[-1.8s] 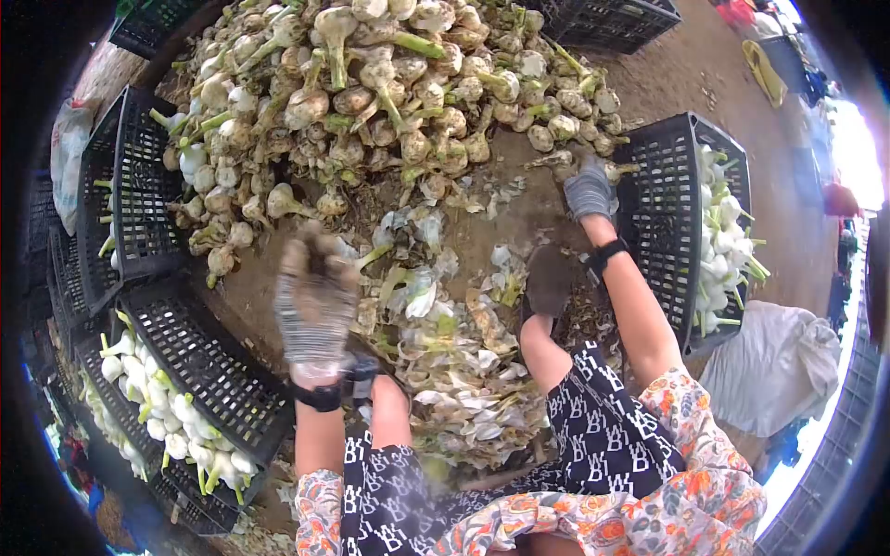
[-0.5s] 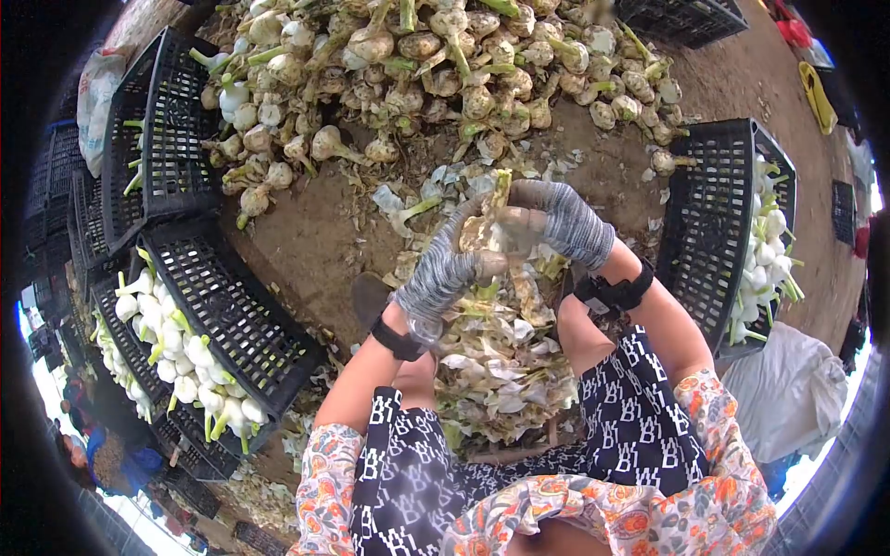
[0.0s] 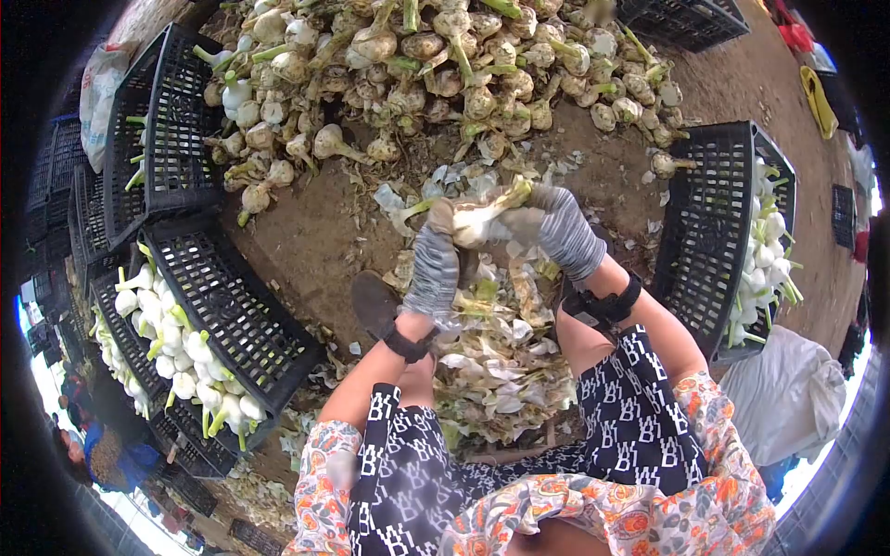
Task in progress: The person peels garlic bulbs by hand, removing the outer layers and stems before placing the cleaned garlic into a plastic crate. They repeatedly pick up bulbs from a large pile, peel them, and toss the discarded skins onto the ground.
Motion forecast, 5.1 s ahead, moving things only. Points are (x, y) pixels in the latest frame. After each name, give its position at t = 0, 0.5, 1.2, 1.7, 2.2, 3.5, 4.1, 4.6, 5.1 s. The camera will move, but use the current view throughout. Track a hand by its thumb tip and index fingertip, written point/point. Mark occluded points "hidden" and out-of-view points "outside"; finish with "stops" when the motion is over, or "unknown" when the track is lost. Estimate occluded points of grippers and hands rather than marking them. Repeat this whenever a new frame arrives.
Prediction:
garlic bulb with slim green stem: (471, 224) (475, 191) (465, 200) (476, 203) (475, 199) (473, 226) (478, 222) (475, 208) (448, 201)
left hand: (447, 201)/(478, 210) (461, 206)/(457, 187) (431, 186)/(477, 187) (468, 205)/(480, 196) (444, 188)/(457, 184) (465, 215)/(463, 190) (466, 224)/(461, 202) (434, 203)/(436, 190) (413, 201)/(405, 190)
right hand: (510, 218)/(498, 207) (526, 216)/(506, 200) (506, 214)/(511, 178) (510, 200)/(502, 194) (521, 218)/(504, 199) (483, 215)/(498, 201) (503, 220)/(506, 195) (551, 260)/(528, 242) (474, 208)/(481, 179)

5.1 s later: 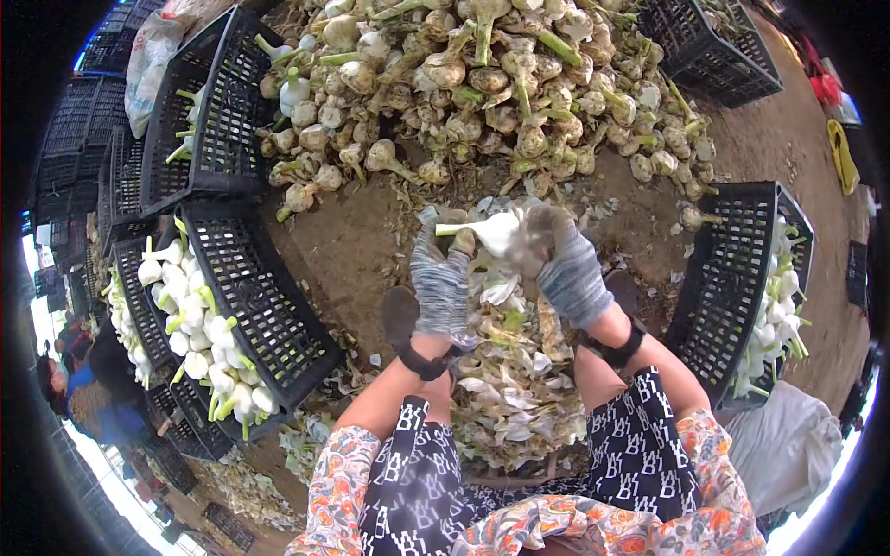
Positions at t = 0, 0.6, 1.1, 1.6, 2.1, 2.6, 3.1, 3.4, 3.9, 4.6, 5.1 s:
garlic bulb with slim green stem: (501, 234) (152, 114) hidden hidden hidden hidden hidden hidden hidden hidden hidden
round garlic bulb with green stem: hidden hidden (530, 192) (514, 227) (492, 235) (505, 240) (504, 246) (500, 257) (466, 209) (490, 242) (493, 244)
left hand: (468, 229)/(461, 216) (165, 208)/(192, 164) (529, 253)/(496, 183) (535, 260)/(513, 200) (467, 206)/(508, 223) (518, 245)/(497, 211) (497, 226)/(493, 217) (471, 241)/(483, 232) (432, 202)/(453, 200) (472, 210)/(462, 212) (477, 214)/(465, 216)
right hand: (524, 243)/(534, 217) (565, 159)/(584, 141) (592, 175)/(581, 174) (545, 220)/(542, 204) (539, 241)/(529, 223) (539, 241)/(528, 216) (545, 231)/(533, 216) (534, 223)/(524, 228) (557, 282)/(545, 249) (508, 230)/(511, 229) (512, 232)/(515, 237)

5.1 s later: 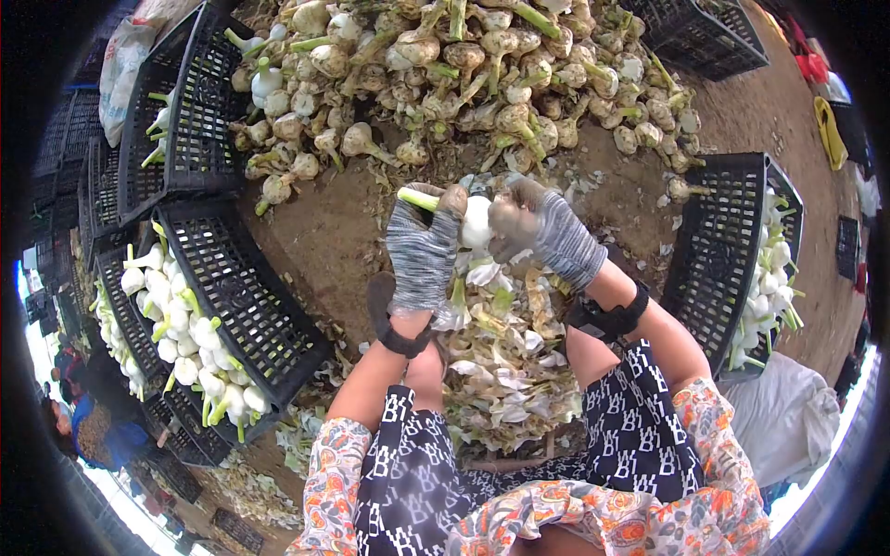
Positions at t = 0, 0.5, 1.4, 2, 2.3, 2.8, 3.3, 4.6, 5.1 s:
round garlic bulb with green stem: (476, 221) (471, 218) (88, 146) hidden hidden hidden hidden hidden hidden
garlic bulb with thick green stem: (512, 120) (512, 120) (512, 120) (512, 120) (512, 120) (512, 120) (512, 120) (475, 224) (501, 228)
left hand: (457, 191)/(445, 194) (454, 193)/(440, 195) (170, 172)/(195, 140) (496, 217)/(499, 205) (494, 232)/(492, 211) (503, 225)/(498, 208) (484, 223)/(464, 181) (465, 195)/(498, 229) (503, 213)/(487, 186)
right hand: (495, 208)/(498, 213) (492, 226)/(499, 206) (519, 217)/(514, 221) (504, 206)/(494, 251) (520, 199)/(511, 256) (517, 197)/(511, 244) (538, 151)/(546, 136) (524, 228)/(514, 210) (540, 214)/(527, 199)

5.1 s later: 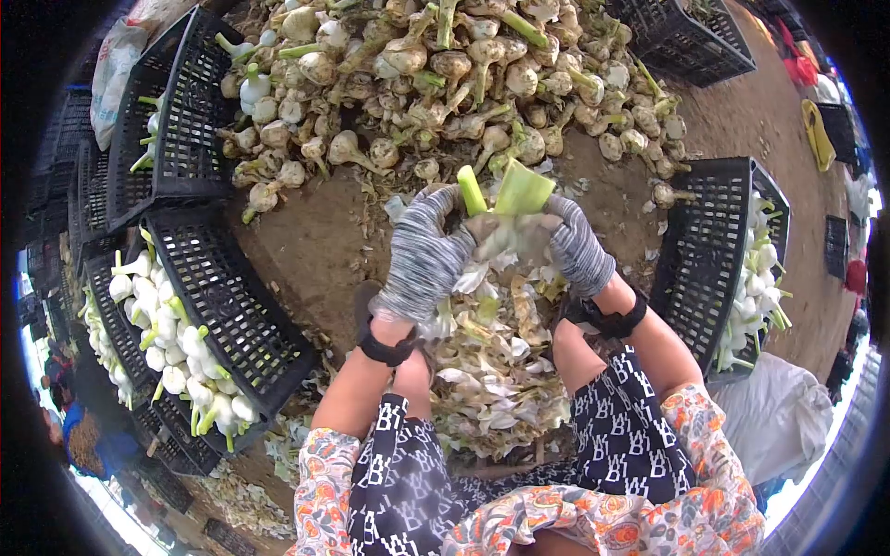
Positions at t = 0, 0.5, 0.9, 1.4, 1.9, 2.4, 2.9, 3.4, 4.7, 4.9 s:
garlic bulb with thick green stem: (487, 236) (476, 248) (468, 227) (458, 209) (472, 223) (477, 233) (467, 238) (397, 223) hidden hidden
large garlic bulb with long stem: (528, 146) (528, 146) (528, 146) (528, 146) (528, 146) (528, 146) (528, 146) (528, 146) (476, 211) (472, 215)
left hand: (489, 222)/(473, 195) (447, 221)/(476, 211) (435, 212)/(473, 202) (429, 205)/(456, 198) (450, 202)/(444, 212) (454, 215)/(440, 212) (450, 209)/(443, 221) (361, 203)/(366, 202) (495, 244)/(467, 187) (454, 219)/(474, 200)
right hand: (526, 222)/(512, 207) (505, 252)/(489, 230) (529, 256)/(521, 212) (562, 231)/(544, 212) (509, 208)/(509, 204) (517, 250)/(515, 240) (482, 231)/(492, 224) (492, 231)/(491, 210) (504, 197)/(504, 189) (508, 201)/(505, 191)

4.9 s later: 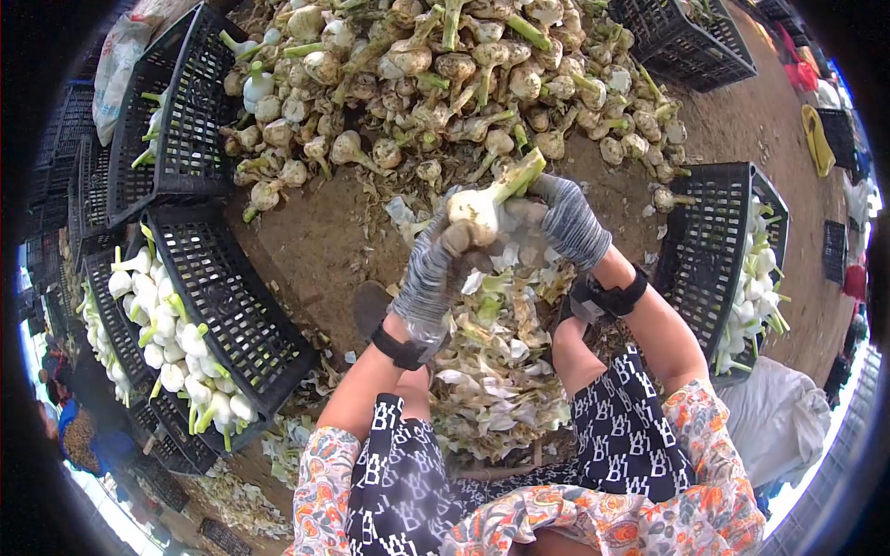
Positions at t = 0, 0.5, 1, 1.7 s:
large garlic bulb with long stem: (474, 217) (470, 237) (472, 233) (457, 226)
left hand: (458, 220)/(477, 201) (437, 199)/(468, 196) (504, 238)/(475, 197) (420, 199)/(445, 192)
right hand: (511, 203)/(508, 193) (530, 232)/(509, 212) (521, 236)/(502, 205) (514, 286)/(502, 275)

